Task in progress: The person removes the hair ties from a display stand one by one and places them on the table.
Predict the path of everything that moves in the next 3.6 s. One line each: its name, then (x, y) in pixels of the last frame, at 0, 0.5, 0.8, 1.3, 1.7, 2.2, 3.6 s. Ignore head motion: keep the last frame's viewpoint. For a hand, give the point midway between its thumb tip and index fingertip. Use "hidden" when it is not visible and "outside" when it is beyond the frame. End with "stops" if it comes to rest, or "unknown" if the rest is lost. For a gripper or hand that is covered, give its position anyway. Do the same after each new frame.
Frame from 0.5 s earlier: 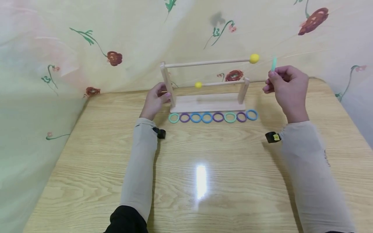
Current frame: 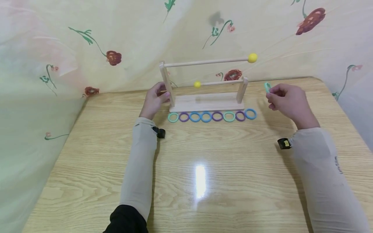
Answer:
mint green hair tie: (268, 88) (261, 105) (260, 109) (259, 109) (260, 110) (261, 112) (259, 108)
right hand: (273, 95) (269, 109) (268, 113) (267, 114) (267, 115) (268, 116) (266, 113)

